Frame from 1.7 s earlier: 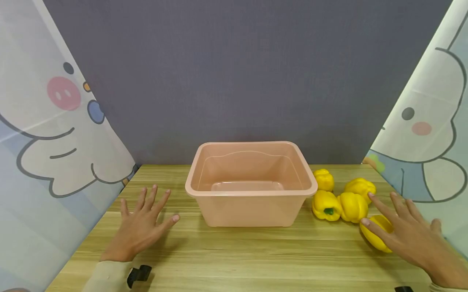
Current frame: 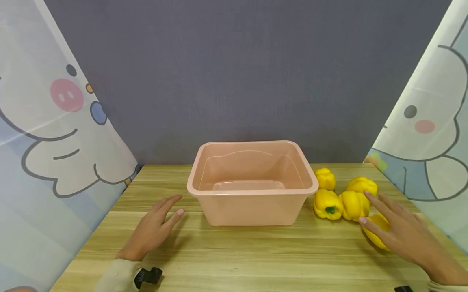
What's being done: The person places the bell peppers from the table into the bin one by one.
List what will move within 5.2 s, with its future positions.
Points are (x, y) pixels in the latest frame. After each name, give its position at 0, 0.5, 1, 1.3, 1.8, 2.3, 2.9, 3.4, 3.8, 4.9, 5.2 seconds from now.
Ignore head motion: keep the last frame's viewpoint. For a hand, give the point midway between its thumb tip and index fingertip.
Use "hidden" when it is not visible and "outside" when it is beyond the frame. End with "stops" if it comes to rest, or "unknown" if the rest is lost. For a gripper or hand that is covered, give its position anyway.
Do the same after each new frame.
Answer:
left hand: (178, 206) (177, 204) (177, 195) (177, 191) (178, 177) (183, 165) (189, 166) stops
right hand: (370, 208) (372, 207) (374, 209) (373, 211) (373, 211) (373, 212) (379, 213) (385, 215) (386, 219) (390, 223) (390, 223)

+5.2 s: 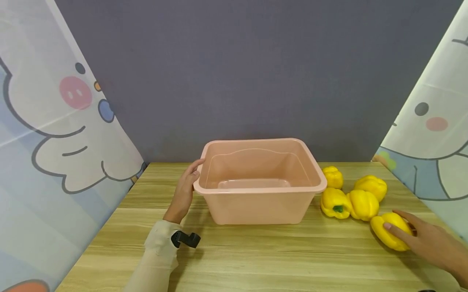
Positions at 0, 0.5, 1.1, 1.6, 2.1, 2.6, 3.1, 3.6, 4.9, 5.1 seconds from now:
yellow bell pepper: (391, 231) (391, 231) (391, 231) (391, 231) (391, 231) (393, 231) (395, 231) (396, 228) (392, 217) (393, 214)
right hand: (400, 223) (399, 223) (398, 222) (398, 223) (395, 222) (400, 221) (401, 221) (406, 219) (410, 215) (413, 212)

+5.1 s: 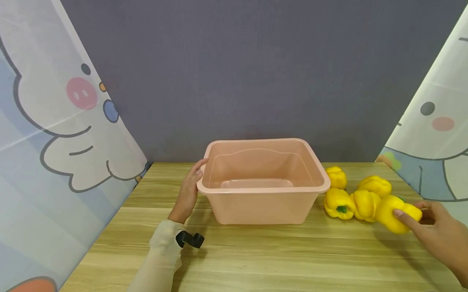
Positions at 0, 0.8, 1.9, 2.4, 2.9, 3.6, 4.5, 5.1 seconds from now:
yellow bell pepper: (397, 214) (394, 212) (384, 208) (379, 206) (372, 207) (367, 199) (362, 179) (350, 166)
right hand: (417, 213) (414, 212) (401, 211) (396, 208) (389, 210) (386, 201) (382, 180) (369, 165)

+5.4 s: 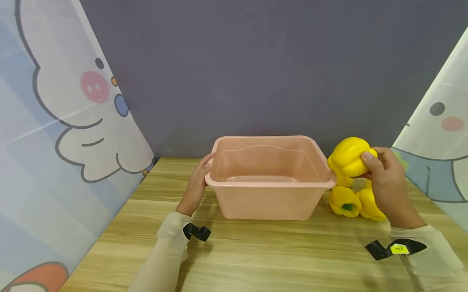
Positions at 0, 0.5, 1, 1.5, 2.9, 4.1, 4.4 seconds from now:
yellow bell pepper: (352, 157) (340, 152) (332, 148) (322, 147) (303, 149) (285, 139) (282, 139)
right hand: (371, 155) (356, 149) (346, 144) (335, 142) (310, 140) (290, 129) (286, 130)

